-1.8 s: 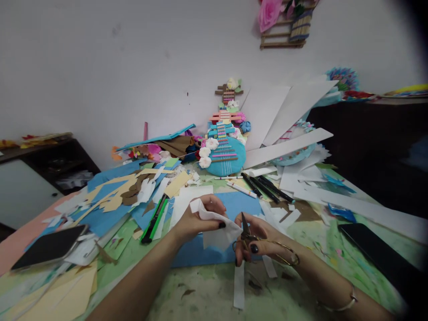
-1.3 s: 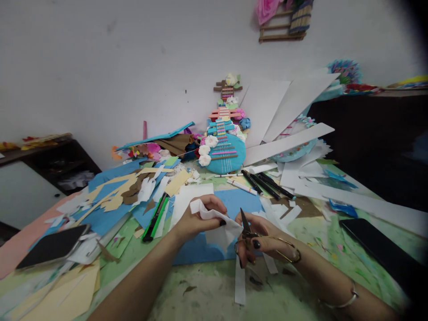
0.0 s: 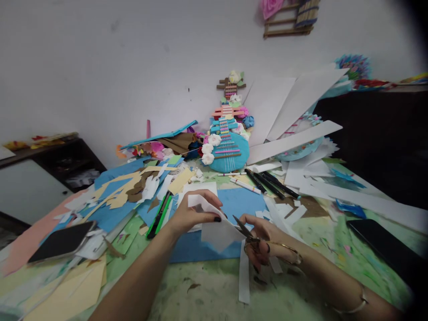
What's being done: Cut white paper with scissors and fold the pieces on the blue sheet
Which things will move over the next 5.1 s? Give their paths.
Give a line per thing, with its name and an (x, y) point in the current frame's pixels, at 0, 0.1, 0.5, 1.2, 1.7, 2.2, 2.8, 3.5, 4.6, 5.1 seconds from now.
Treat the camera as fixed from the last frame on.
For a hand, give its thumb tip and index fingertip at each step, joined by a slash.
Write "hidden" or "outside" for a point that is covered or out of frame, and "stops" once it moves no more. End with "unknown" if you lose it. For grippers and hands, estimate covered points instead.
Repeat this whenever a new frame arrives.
white tissue sheet: (219, 230) (220, 231) (222, 232) (224, 233) (223, 235) (224, 238) (223, 238) (224, 236) (221, 236) (221, 241)
left hand: (220, 218)/(218, 207) (222, 220)/(219, 208) (225, 223)/(224, 210) (226, 224)/(226, 210) (231, 227)/(230, 209) (233, 229)/(233, 212) (231, 232)/(233, 212) (226, 221)/(227, 219) (225, 218)/(225, 219) (235, 229)/(236, 229)
right hand: (264, 248)/(242, 233) (263, 246)/(242, 233) (259, 246)/(241, 233) (256, 248)/(244, 230) (261, 241)/(242, 231) (260, 241)/(241, 230) (256, 243)/(244, 228) (263, 244)/(236, 225) (266, 244)/(236, 225) (264, 243)/(233, 221)

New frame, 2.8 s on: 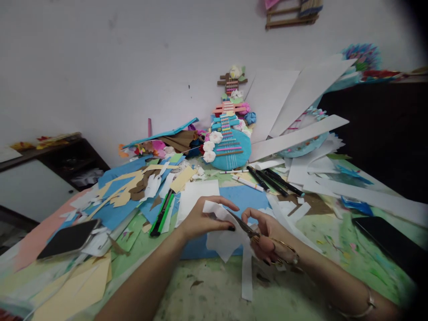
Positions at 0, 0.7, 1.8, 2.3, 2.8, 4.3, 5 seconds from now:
gold-handled scissors: (256, 235) (257, 239) (256, 237) (256, 236) (255, 238) (290, 199) (293, 200)
white tissue sheet: (225, 236) (228, 235) (227, 235) (228, 239) (223, 240) (208, 202) (203, 203)
left hand: (233, 230)/(235, 210) (228, 219)/(229, 217) (227, 217)/(227, 217) (237, 227)/(238, 227) (235, 229)/(238, 227) (214, 188)/(208, 183) (214, 189)/(210, 185)
right hand: (258, 242)/(246, 225) (266, 243)/(238, 223) (269, 243)/(238, 223) (267, 241)/(235, 218) (254, 250)/(237, 222) (296, 208)/(290, 200) (304, 208)/(298, 204)

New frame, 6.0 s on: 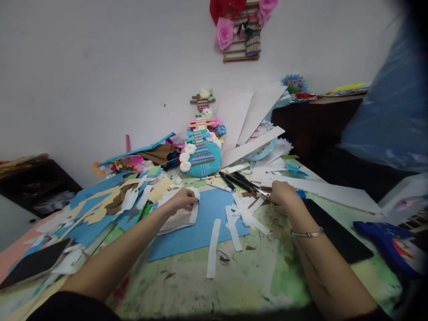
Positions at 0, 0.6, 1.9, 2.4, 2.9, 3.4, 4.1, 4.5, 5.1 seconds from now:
white tissue sheet: (181, 216) (175, 206) stops
bunch of white paper strips: (234, 223) (234, 223) (232, 216) (232, 212) (213, 200) (224, 220) (226, 213) (224, 208) (214, 214)
left hand: (199, 202)/(195, 203) (216, 233)/(219, 226) (229, 209)/(229, 194) (228, 202)/(227, 188) (214, 189)/(215, 181) (223, 213)/(214, 201) (223, 211)/(218, 205) (220, 200)/(220, 195) (218, 191)/(213, 183)
right hand: (269, 196)/(273, 191) (272, 195)/(274, 190) (260, 196)/(262, 192) (253, 208)/(248, 206) (249, 212)/(237, 209) (244, 209)/(238, 209) (233, 197)/(236, 195) (229, 194)/(231, 196) (210, 212)/(211, 209)

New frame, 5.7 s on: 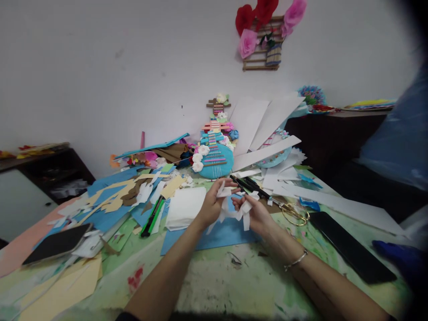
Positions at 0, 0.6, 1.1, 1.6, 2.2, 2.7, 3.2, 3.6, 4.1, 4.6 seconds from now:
white tissue sheet: (186, 205) (186, 205) (186, 205) (186, 205) (186, 205) (186, 205) (190, 203) (211, 206) stops
bunch of white paper strips: (231, 209) (232, 224) (251, 197) (286, 172) (274, 182) stops
left hand: (230, 193)/(231, 183) (234, 197)/(232, 188) (227, 195)/(223, 191) (232, 203)/(232, 199) (200, 214)/(204, 210) (184, 221)/(188, 220) (185, 212)/(188, 213) (209, 216)/(210, 218) (192, 198)/(192, 199) (193, 194)/(193, 195)
right hand: (241, 195)/(241, 202) (225, 216)/(223, 212) (247, 204)/(242, 203) (291, 181)/(281, 174) (264, 214)/(261, 211) (218, 217)/(209, 212) (210, 210)/(207, 216) (231, 215)/(228, 220) (232, 222)/(232, 227) (233, 220)/(230, 226)

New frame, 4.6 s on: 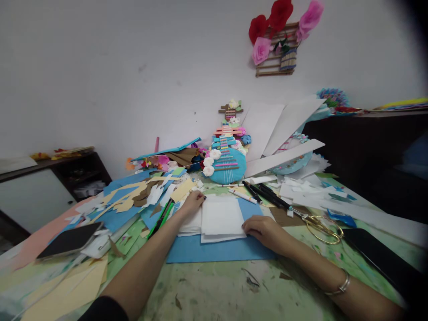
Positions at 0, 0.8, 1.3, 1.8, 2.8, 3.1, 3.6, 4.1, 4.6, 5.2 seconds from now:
white tissue sheet: (222, 216) (204, 203) (195, 201) stops
white tissue sheet: (221, 238) (225, 227) (236, 223) (245, 219) stops
left hand: (204, 198)/(203, 200) (193, 195)/(192, 188) (211, 196)/(213, 193) (233, 246)/(234, 221) (234, 230)/(234, 234) (232, 227)/(229, 232) stops
right hand: (248, 230)/(244, 237) (256, 238)/(248, 241) unknown

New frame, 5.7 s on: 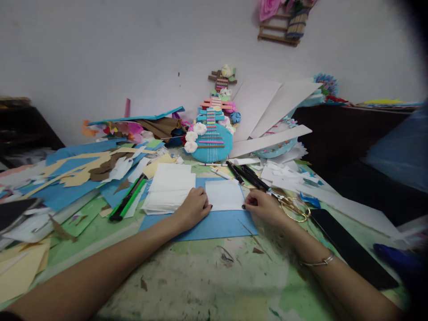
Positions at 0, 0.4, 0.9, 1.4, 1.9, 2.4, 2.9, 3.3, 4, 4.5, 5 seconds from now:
left hand: (210, 205)/(206, 209) (212, 204)/(219, 205) (219, 212)/(226, 211) (218, 213)/(222, 212) (208, 210)/(206, 218) (199, 211)/(202, 220) (211, 213)/(213, 215) (213, 216)/(220, 213) (203, 216)/(204, 222) (187, 193)/(194, 191) (170, 186)/(172, 190)
right hand: (247, 206)/(247, 206) (246, 205)/(246, 204) (245, 209)/(225, 212) (239, 209)/(229, 212) (242, 207)/(246, 215) (248, 209)/(255, 218) (235, 220)/(222, 213) (234, 219)/(223, 214) (249, 212)/(246, 217) (243, 211)/(237, 210) (232, 208)/(224, 206)

